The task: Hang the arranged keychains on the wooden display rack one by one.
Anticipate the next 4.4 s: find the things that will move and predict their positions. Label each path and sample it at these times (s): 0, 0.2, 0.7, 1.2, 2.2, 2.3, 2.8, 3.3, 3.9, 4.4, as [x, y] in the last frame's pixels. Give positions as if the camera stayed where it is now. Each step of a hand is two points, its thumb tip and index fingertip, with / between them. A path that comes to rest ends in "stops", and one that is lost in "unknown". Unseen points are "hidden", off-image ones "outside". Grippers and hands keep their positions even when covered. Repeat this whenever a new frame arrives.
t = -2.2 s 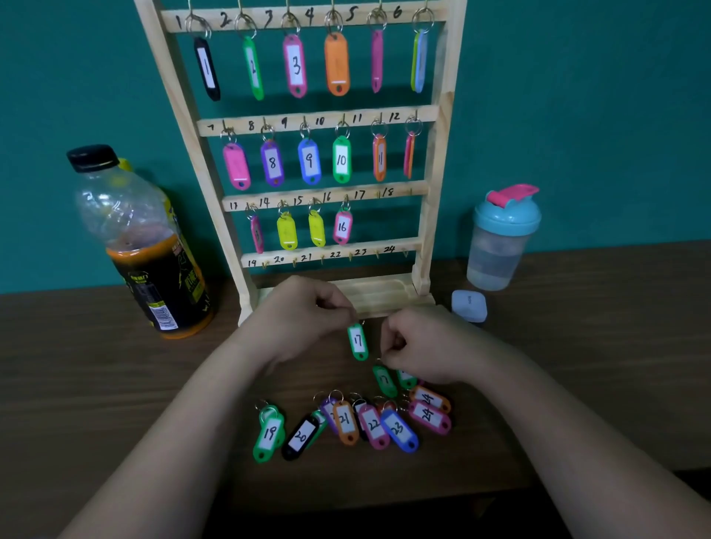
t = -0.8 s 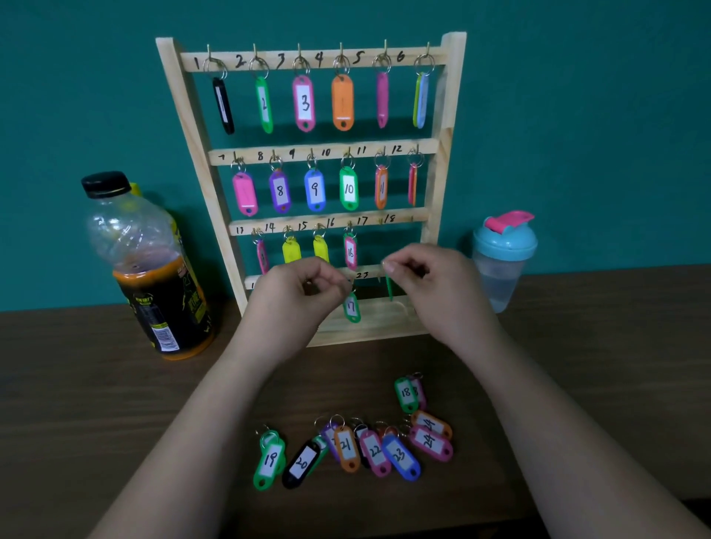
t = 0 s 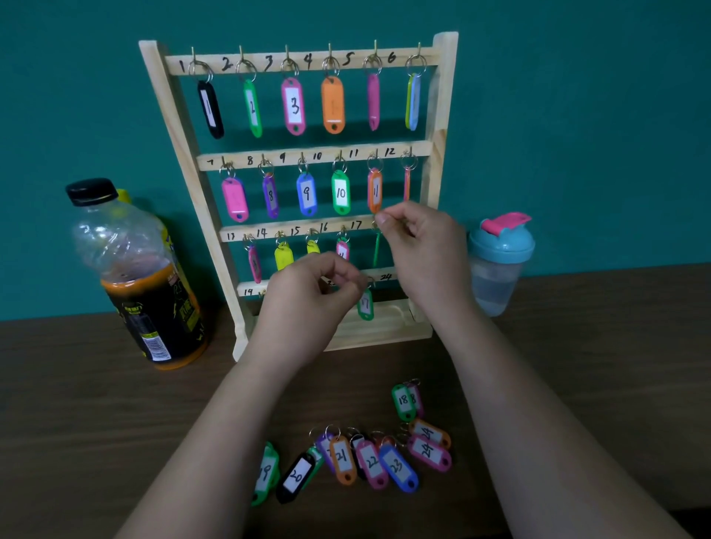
green key tag 17: [366, 303] [368, 299] [353, 284] [367, 247] [374, 250] stops
green key tag 18: [403, 401] [403, 401] [403, 401] [403, 401] [403, 401] [403, 401] [402, 401] [397, 399] [387, 320] [388, 315]
pink key tag 18: [417, 400] [417, 400] [417, 400] [417, 400] [417, 400] [417, 400] [415, 402] [422, 405] [412, 257] [405, 239]
left hand: [360, 279]/[359, 286] [360, 273]/[359, 280] [344, 252]/[347, 259] [354, 301]/[360, 305] [415, 391]/[402, 373] [415, 388]/[402, 372] [398, 370]/[402, 370] [398, 370]/[398, 370] [383, 296]/[380, 301] [381, 293]/[383, 297]
right hand: [383, 215]/[377, 224] [390, 222]/[383, 226] [365, 259]/[364, 267] [387, 223]/[383, 235] [413, 357]/[420, 366] [415, 366]/[421, 372] [409, 370]/[408, 370] [408, 373]/[403, 370] [425, 235]/[419, 241] [414, 218]/[410, 226]

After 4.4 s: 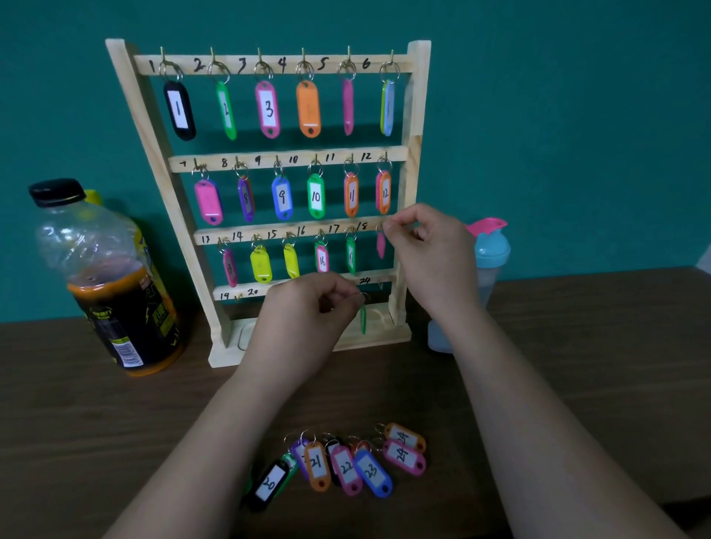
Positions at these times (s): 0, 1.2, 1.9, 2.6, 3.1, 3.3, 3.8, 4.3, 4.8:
green key tag 18: [363, 319] [339, 291] [378, 252] stops
green key tag 19: [234, 486] [234, 486] [234, 486] [234, 486] [234, 486] [234, 486] [232, 489] [246, 465] [246, 345]
green key tag 19: [239, 458] [239, 458] [239, 458] [239, 458] [239, 458] [239, 458] [242, 455] [236, 445] [208, 350]
left hand: [358, 297]/[360, 301] [330, 265]/[332, 270] [337, 310]/[339, 313] [294, 341]/[293, 344] [247, 416]/[247, 406] [233, 448]/[237, 429] [234, 453]/[240, 434] [238, 426]/[243, 419] [200, 343]/[206, 337]
right hand: [391, 223]/[387, 230] [350, 265]/[348, 271] [390, 240]/[387, 244] [391, 245]/[395, 253] [317, 332]/[321, 336] [279, 380]/[282, 385] [227, 457]/[246, 443] [241, 429]/[246, 434] [253, 317]/[250, 326]

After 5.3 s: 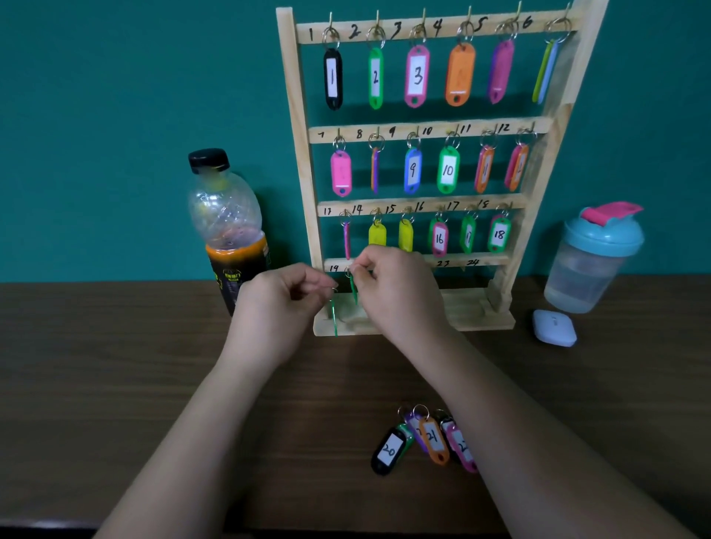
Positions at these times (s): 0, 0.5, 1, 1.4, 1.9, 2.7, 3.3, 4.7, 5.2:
green key tag 19: [334, 318] [345, 282] [348, 290] stops
black key tag 20: [389, 451] [389, 451] [389, 451] [389, 451] [389, 450] [391, 428] [392, 391] [411, 343] [393, 335]
green key tag 20: [405, 436] [405, 436] [405, 436] [405, 436] [405, 436] [404, 425] [397, 379] stops
purple key tag 21: [416, 429] [416, 429] [416, 429] [416, 429] [416, 429] [381, 381] [371, 337] [351, 342] [352, 353]
left hand: [325, 291]/[331, 287] [334, 263]/[335, 265] [340, 282]/[339, 278] [371, 363]/[364, 364] [399, 401]/[399, 399] [368, 367]/[369, 366] [356, 317]/[352, 314] [347, 320]/[341, 318] [343, 336]/[339, 331]
right hand: [357, 263]/[354, 271] [358, 272]/[358, 275] [377, 307]/[376, 316] [397, 390]/[402, 387] [396, 427]/[417, 417] [399, 399]/[401, 399] [391, 358]/[396, 363] [412, 312]/[411, 316] [399, 306]/[400, 312]

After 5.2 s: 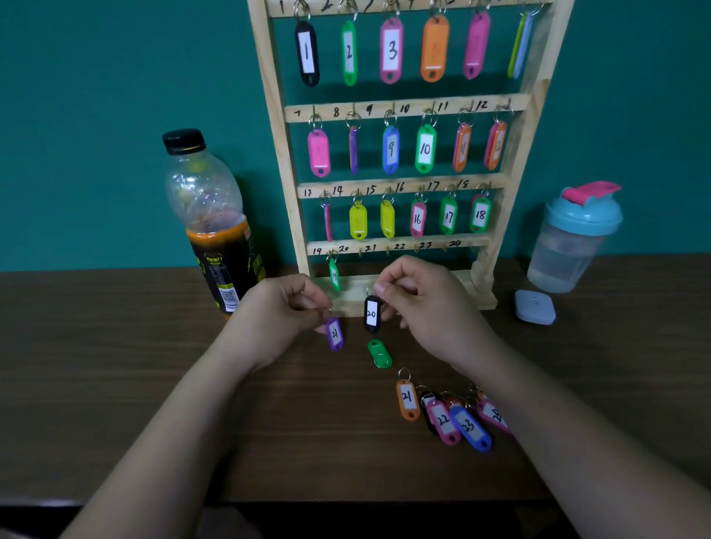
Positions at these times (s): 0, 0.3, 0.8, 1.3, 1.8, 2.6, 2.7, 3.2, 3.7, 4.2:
black key tag 20: [372, 313] [362, 287] [360, 267] [353, 272] [353, 272] [353, 272] [353, 272] hidden hidden hidden
green key tag 20: [380, 353] [380, 353] [380, 353] [380, 353] [368, 352] [368, 283] [359, 281] [368, 286] [364, 276] hidden
purple key tag 21: [334, 333] [335, 335] [335, 334] [336, 338] [341, 345] [351, 338] [364, 341] [368, 326] [360, 327] [367, 310]
left hand: [326, 317]/[322, 313] [329, 316]/[329, 313] [330, 316]/[329, 311] [331, 319]/[331, 315] [334, 325]/[335, 321] [351, 315]/[350, 274] [362, 313]/[361, 272] [358, 298]/[360, 300] [357, 303]/[356, 298] [360, 291]/[360, 281]
right hand: [381, 286]/[381, 292] [375, 259]/[374, 266] [373, 251]/[367, 262] [352, 345]/[371, 328] [375, 362]/[372, 355] [374, 255]/[372, 265] [366, 261]/[366, 271] [367, 258]/[367, 268] [371, 245]/[369, 258] [363, 266]/[369, 279]

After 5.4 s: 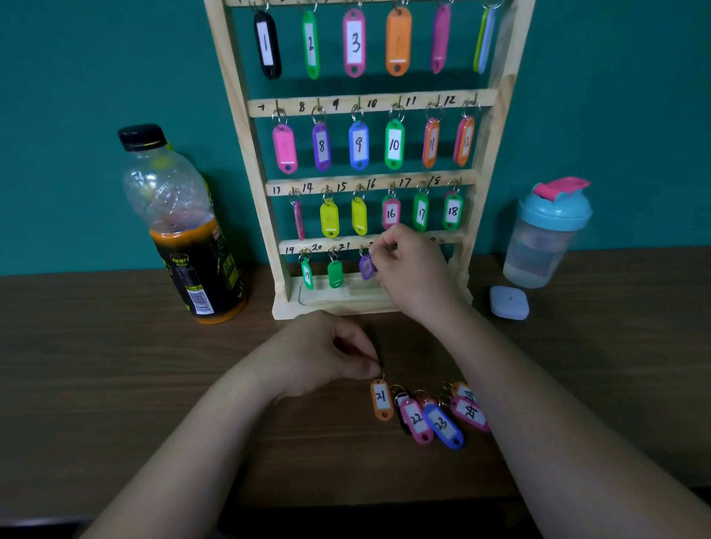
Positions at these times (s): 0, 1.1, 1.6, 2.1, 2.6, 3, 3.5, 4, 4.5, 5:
orange key tag 21: [381, 399] hidden [366, 270] [372, 282] [365, 273] stops
pink key tag 22: [416, 420] [416, 420] [416, 420] [416, 420] [416, 420] [416, 422] [413, 415] [405, 326] [394, 271] [390, 270]
black key tag 22: [402, 411] [402, 411] [402, 411] [402, 411] [402, 411] [403, 417] [403, 416] [382, 338] [391, 301] [394, 264]
left hand: [379, 366]/[376, 359] [348, 266]/[351, 269] [352, 251]/[360, 263] [365, 272]/[364, 278] [390, 384]/[398, 372] [395, 391]/[404, 379] [396, 387]/[402, 378] [369, 315]/[371, 316] [377, 284]/[376, 287] [376, 255]/[381, 259]
right hand: [375, 245]/[373, 254] [401, 302]/[402, 302] [413, 318]/[411, 321] [409, 357]/[412, 357] [413, 395]/[405, 380] [404, 401]/[405, 390] [399, 388]/[406, 386] [411, 301]/[408, 306] [403, 247]/[398, 260] [402, 242]/[397, 253]

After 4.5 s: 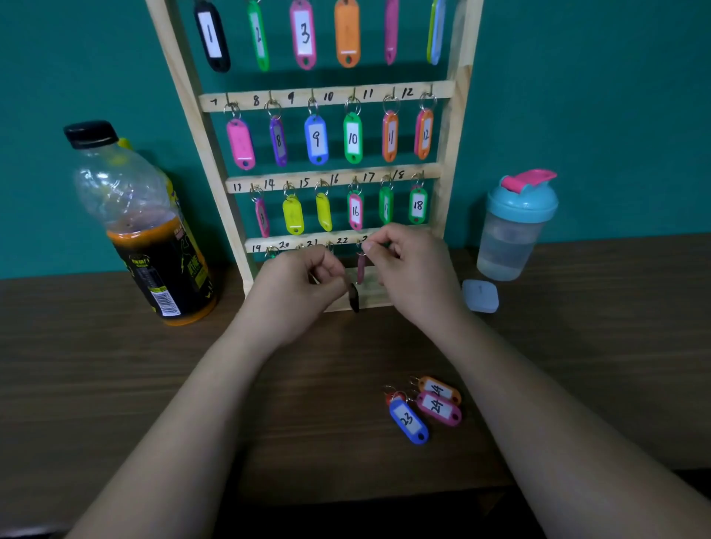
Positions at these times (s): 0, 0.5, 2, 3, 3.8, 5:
black key tag 22: [353, 297] [355, 259] [363, 266] stops
blue key tag 23: [409, 421] [409, 421] [409, 422] [384, 264] [387, 258] hidden
red key tag: [392, 399] [392, 399] [395, 400] [367, 294] [379, 255] [390, 265]
left hand: [343, 280]/[342, 283] [342, 251]/[347, 254] [380, 394]/[388, 381] [359, 272]/[361, 277] [372, 235]/[374, 241] [394, 320]/[389, 323]
right hand: [370, 242]/[365, 255] [369, 237]/[364, 249] [398, 395]/[400, 382] [396, 252]/[396, 258] [396, 245]/[398, 247] [417, 371]/[406, 361]

